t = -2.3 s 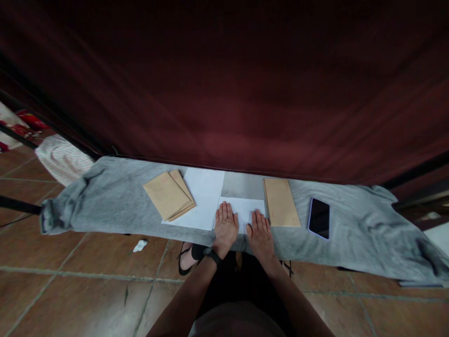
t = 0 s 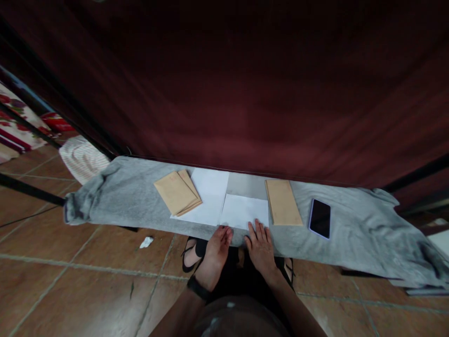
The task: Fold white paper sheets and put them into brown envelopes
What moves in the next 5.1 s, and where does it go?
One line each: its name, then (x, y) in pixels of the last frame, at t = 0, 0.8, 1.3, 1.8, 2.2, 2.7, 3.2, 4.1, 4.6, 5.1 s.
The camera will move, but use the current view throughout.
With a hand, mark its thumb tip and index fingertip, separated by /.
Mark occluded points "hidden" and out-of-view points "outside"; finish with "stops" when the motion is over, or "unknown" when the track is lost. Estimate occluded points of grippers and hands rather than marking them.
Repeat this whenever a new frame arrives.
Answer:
folded white paper sheet: (245, 212) (253, 200) (250, 215) (247, 214) stops
right hand: (247, 238)/(249, 224) (263, 216)/(250, 212) (250, 229)/(248, 231) (258, 229)/(253, 225) (248, 231)/(247, 218) (251, 230)/(247, 219) (245, 212)/(245, 202) (254, 223)/(261, 210) (255, 232)/(256, 217) (256, 242)/(260, 224)

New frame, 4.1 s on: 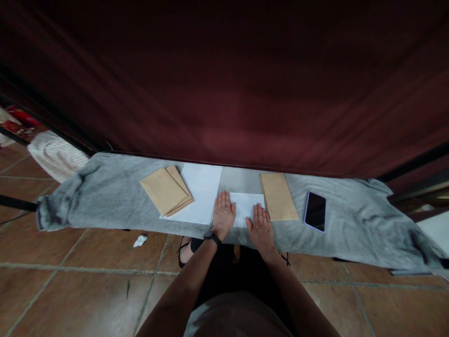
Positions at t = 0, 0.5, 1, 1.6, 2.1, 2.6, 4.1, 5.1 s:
left hand: (233, 205)/(227, 193) (246, 233)/(248, 218) (241, 244)/(238, 222) (229, 237)/(226, 220) (238, 216)/(237, 203) (233, 212)/(228, 199) (237, 204)/(232, 192) (245, 240)/(246, 223)
right hand: (248, 220)/(256, 206) (249, 229)/(250, 214) (251, 239)/(255, 221) (256, 241)/(262, 223) (242, 216)/(243, 204) (247, 215)/(252, 203) (251, 227)/(256, 212) (262, 224)/(268, 218)

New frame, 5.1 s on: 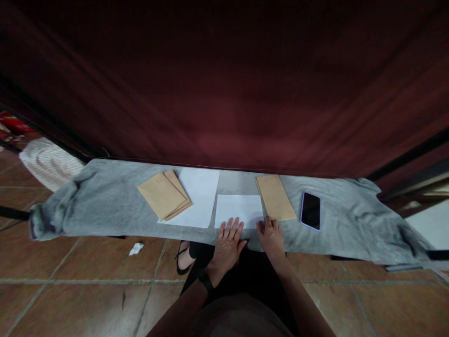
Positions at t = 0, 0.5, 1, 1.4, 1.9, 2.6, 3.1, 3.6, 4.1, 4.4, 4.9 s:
left hand: (244, 241)/(244, 224) (241, 241)/(240, 223) (216, 237)/(214, 221) (243, 229)/(248, 219) (241, 210)/(241, 199) (224, 235)/(232, 230) (225, 231)/(227, 230) (225, 216)/(224, 219) (225, 211)/(223, 213) (225, 208)/(223, 210) (226, 202)/(223, 203)
right hand: (260, 225)/(266, 218) (261, 210)/(261, 214) (253, 221)/(248, 220) (254, 239)/(246, 236) (255, 241)/(243, 233) (252, 239)/(244, 233) (255, 233)/(252, 231) (254, 217)/(254, 218) (253, 213)/(256, 212) (253, 210)/(257, 209) (253, 204)/(259, 202)

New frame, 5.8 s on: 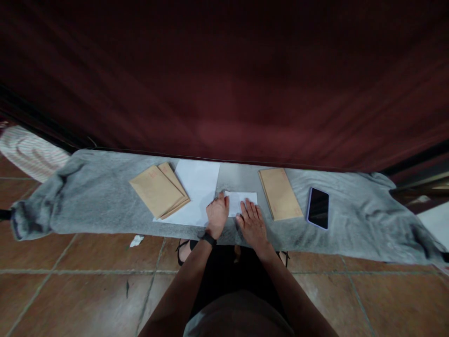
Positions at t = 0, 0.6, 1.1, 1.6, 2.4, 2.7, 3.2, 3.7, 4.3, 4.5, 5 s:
left hand: (226, 198)/(223, 198) (247, 223)/(242, 205) (242, 226)/(233, 207) (248, 229)/(250, 214) (233, 228)/(233, 212) (242, 217)/(242, 203) (241, 210)/(237, 196) (247, 214)/(249, 201) (246, 209)/(247, 196) (244, 210)/(243, 196) (240, 210)/(243, 196)
right hand: (239, 218)/(242, 204) (243, 225)/(240, 209) (250, 228)/(255, 212) (254, 228)/(255, 213) (250, 226)/(253, 210) (248, 216)/(247, 203) (247, 210)/(251, 196) (251, 209)/(253, 196) (251, 209)/(253, 196) (252, 209)/(254, 196) (244, 214)/(245, 201)

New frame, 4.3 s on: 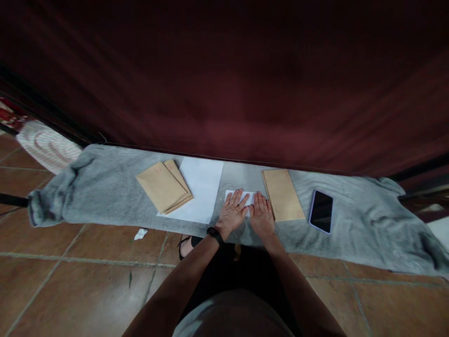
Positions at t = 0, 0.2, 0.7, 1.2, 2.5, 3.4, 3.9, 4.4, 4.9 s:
left hand: (247, 208)/(249, 196) (245, 209)/(245, 195) (241, 209)/(245, 195) (234, 210)/(230, 195) (238, 214)/(228, 201) (228, 209)/(228, 195) (246, 240)/(241, 219) (241, 233)/(239, 215) (242, 228)/(246, 211)
right hand: (253, 209)/(255, 196) (253, 208)/(255, 195) (245, 213)/(246, 200) (248, 212)/(256, 199) (252, 212)/(250, 210) (241, 232)/(242, 216) (245, 233)/(246, 217) (252, 235)/(255, 219) (246, 223)/(243, 209)

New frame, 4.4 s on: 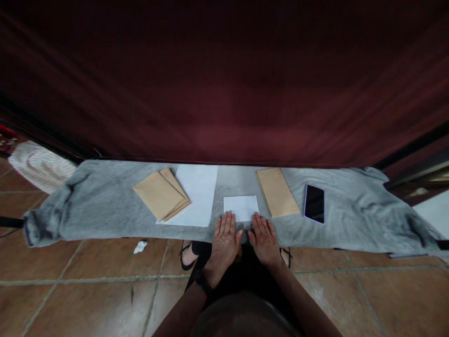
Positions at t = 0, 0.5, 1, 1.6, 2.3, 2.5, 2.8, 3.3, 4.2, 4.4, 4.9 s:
left hand: (239, 232)/(236, 215) (240, 227)/(242, 211) (238, 213)/(234, 200) (243, 216)/(244, 203) (236, 216)/(235, 202) (236, 216)/(235, 201) (232, 217)/(230, 202) (242, 238)/(243, 221) (233, 238)/(230, 219) (239, 229)/(238, 213) (240, 217)/(238, 203)
right hand: (250, 232)/(252, 217) (243, 221)/(240, 209) (243, 212)/(244, 199) (247, 211)/(250, 198) (240, 217)/(239, 204) (240, 222)/(242, 207) (246, 224)/(250, 208) (245, 226)/(246, 211) (254, 234)/(256, 217) (251, 228)/(252, 212) (246, 213)/(249, 200)

